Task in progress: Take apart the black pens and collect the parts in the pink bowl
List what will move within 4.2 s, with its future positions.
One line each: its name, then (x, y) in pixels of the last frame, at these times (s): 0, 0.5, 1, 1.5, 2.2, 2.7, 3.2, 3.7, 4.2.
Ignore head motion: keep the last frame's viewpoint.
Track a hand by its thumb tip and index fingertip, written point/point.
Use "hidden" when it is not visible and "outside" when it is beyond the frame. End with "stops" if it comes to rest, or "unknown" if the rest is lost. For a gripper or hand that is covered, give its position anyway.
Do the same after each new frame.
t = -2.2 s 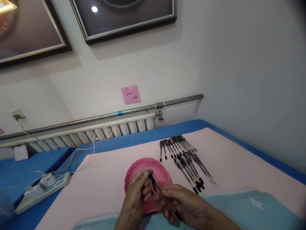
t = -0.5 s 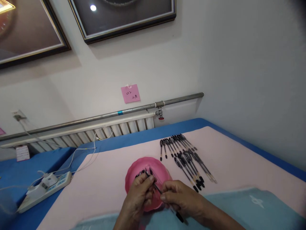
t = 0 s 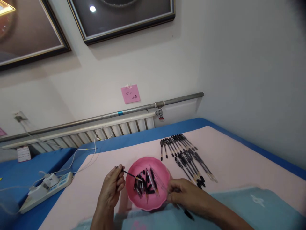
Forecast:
black pen with clear barrel: (174, 199) (167, 196) (171, 191) (172, 191) (171, 178) (170, 181) (171, 180) (170, 181) (158, 175)
thin black ink refill: (131, 175) (165, 196) (165, 188) hidden hidden hidden hidden hidden hidden
left hand: (123, 164)/(123, 169) (157, 175)/(152, 181) (153, 176)/(151, 183) (140, 175)/(138, 182) (170, 195)/(168, 201) (175, 191)/(166, 197) (171, 187)/(170, 201) (166, 184)/(166, 199) (143, 180)/(146, 183)
right hand: (170, 198)/(171, 199) (167, 198)/(167, 191) (168, 190)/(168, 186) (166, 181)/(167, 182) (166, 172)/(172, 180) (169, 170)/(173, 176) (169, 171)/(173, 177) (172, 166)/(174, 172) (173, 168)/(172, 172)

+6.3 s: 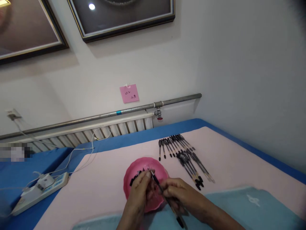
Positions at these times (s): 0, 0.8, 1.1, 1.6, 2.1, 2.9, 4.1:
black pen with clear barrel: (166, 199) (165, 200) (166, 199) (165, 197) (165, 199) (166, 200) (169, 176)
right hand: (166, 192)/(164, 193) (159, 195)/(163, 199) (160, 193)/(163, 198) (160, 188)/(158, 196) (161, 195)/(162, 197) (161, 196)/(163, 197) (166, 171)/(170, 176)

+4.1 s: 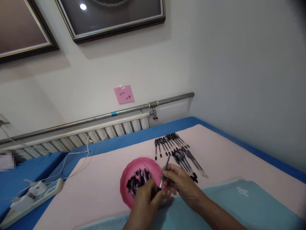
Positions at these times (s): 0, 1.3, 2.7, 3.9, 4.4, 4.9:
black pen with clear barrel: (164, 174) (152, 167) (151, 176) stops
left hand: (164, 187)/(159, 196) (137, 178)/(138, 181) (131, 165)/(132, 174) (141, 169)/(144, 173) (140, 169)/(140, 175) (141, 170)/(141, 177)
right hand: (162, 170)/(166, 175) (152, 173)/(148, 165) (159, 201)/(157, 201) (151, 193)/(152, 200) (153, 193)/(155, 195) (153, 188)/(153, 197)

